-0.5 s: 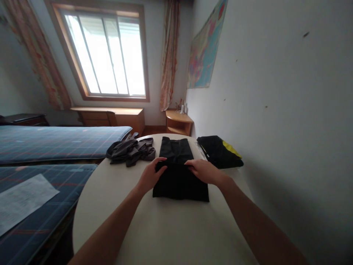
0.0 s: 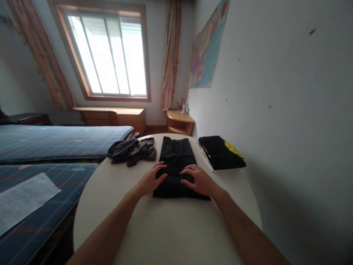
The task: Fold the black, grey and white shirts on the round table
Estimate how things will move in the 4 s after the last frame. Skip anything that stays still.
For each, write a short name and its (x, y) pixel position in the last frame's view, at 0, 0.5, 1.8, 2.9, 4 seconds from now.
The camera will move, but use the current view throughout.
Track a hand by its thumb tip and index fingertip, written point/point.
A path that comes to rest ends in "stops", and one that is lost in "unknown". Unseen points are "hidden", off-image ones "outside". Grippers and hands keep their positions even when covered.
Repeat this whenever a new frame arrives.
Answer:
black shirt: (179, 165) (180, 185) (181, 181) (181, 215) (180, 215)
left hand: (166, 174)/(167, 167) (171, 198)/(168, 193) (163, 171)/(162, 164) (165, 189)/(166, 179) (163, 173)/(165, 167)
right hand: (182, 183)/(180, 175) (188, 217)/(186, 212) (195, 171)/(192, 166) (192, 192)/(191, 185) (193, 174)/(190, 171)

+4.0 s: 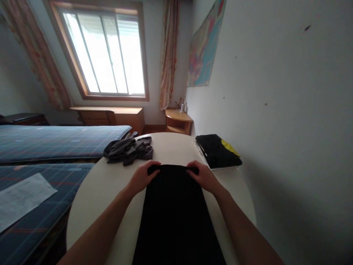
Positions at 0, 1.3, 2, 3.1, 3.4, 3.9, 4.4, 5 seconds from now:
black shirt: (175, 213) (174, 214) (174, 215) (174, 172) (176, 162) (177, 166) (179, 184) (172, 217)
left hand: (158, 171)/(161, 165) (154, 169)/(157, 165) (169, 182)/(172, 171) (162, 169)/(162, 165) (171, 187)/(175, 174) (165, 192)/(169, 188) (169, 188)/(174, 179) (163, 181)/(166, 173)
right hand: (188, 172)/(186, 169) (188, 169)/(187, 166) (172, 184)/(172, 171) (174, 182)/(176, 172) (177, 173)/(178, 164) (180, 176)/(181, 171) (186, 179)/(184, 170) (184, 178)/(182, 171)

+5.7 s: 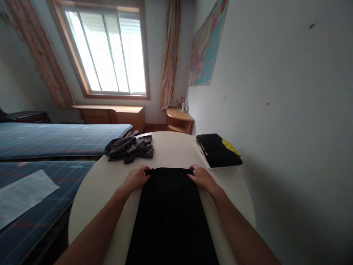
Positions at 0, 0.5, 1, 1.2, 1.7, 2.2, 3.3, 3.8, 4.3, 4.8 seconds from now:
black shirt: (172, 213) (172, 197) (174, 178) (175, 181) (173, 182) (175, 177) (179, 180) (176, 186) (176, 196) (176, 210)
left hand: (149, 175)/(151, 170) (151, 161)/(151, 159) (156, 171)/(151, 168) (153, 184)/(152, 177) (152, 166)/(154, 165) (150, 171)/(155, 165) (150, 170)/(156, 169) (170, 196)/(176, 178) (171, 191)/(172, 176) (161, 177)/(160, 166)
right hand: (188, 174)/(188, 171) (189, 162)/(190, 157) (197, 170)/(195, 166) (196, 180)/(194, 173) (182, 179)/(182, 171) (163, 194)/(160, 186) (154, 204)/(150, 186) (177, 182)/(177, 167) (177, 178)/(177, 171) (176, 190)/(180, 183)

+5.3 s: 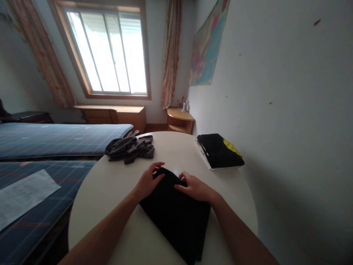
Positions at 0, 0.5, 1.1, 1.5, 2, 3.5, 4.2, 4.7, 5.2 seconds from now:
black shirt: (176, 210) (182, 200) (214, 144) (219, 148) (218, 147) (221, 146) stops
grey printed shirt: (130, 149) (130, 149) (130, 149) (130, 149) (130, 149) (148, 161) (164, 168) (164, 178) (169, 182)
left hand: (163, 174)/(164, 164) (164, 173)/(164, 163) (162, 177)/(161, 168) (163, 177)/(162, 167) (162, 177)/(163, 168) (150, 168)/(152, 159) (152, 167)/(150, 156) (139, 154)/(140, 151) (155, 168)/(161, 160)
right hand: (175, 187)/(176, 182) (181, 175)/(180, 173) (210, 128)/(212, 127) (223, 139)/(227, 135) (212, 143)/(215, 140) (173, 185)/(170, 167) (185, 176)/(179, 162) (188, 169)/(185, 174) (180, 179)/(182, 180)

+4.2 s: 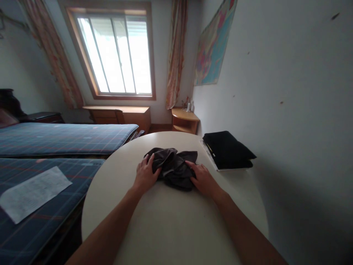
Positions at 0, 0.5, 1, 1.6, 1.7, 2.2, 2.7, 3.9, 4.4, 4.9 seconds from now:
grey printed shirt: (170, 167) (171, 177) (176, 181) (179, 184) (179, 185) (183, 188) (174, 185) (170, 179) (169, 172) (168, 167)
left hand: (159, 166)/(157, 155) (146, 154)/(147, 151) (162, 167)/(168, 159) (152, 159)/(148, 153) (157, 164)/(153, 154) (153, 168)/(157, 161) (131, 157)/(129, 152) (167, 177)/(165, 174) (163, 174)/(168, 171) (154, 163)/(155, 154)
right hand: (192, 176)/(185, 162) (195, 169)/(192, 174) (187, 179)/(188, 180) (205, 160)/(208, 153) (197, 166)/(204, 152) (207, 159)/(206, 158) (210, 158)/(215, 149) (199, 168)/(204, 151) (203, 169)/(203, 158) (198, 169)/(206, 149)

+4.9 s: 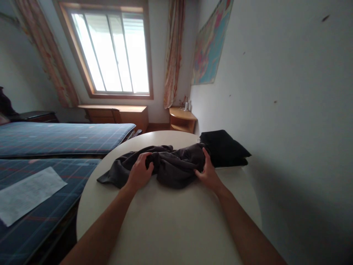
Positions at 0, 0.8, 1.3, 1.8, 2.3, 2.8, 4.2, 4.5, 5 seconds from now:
grey printed shirt: (164, 166) (164, 171) (163, 171) (169, 185) (169, 197) (168, 203) (164, 199) (165, 193) (166, 193)
left hand: (151, 162)/(152, 153) (134, 157)/(138, 153) (137, 153)/(143, 158) (160, 178)/(156, 162) (160, 170)/(153, 182) (146, 165)/(141, 160) unknown
right hand: (195, 167)/(203, 148) (199, 162)/(196, 159) (184, 185)/(181, 183) (172, 241)/(162, 238) (201, 234)/(199, 234) (190, 180)/(187, 168) (176, 180)/(185, 170) (170, 166)/(181, 157) (170, 164)/(174, 156)

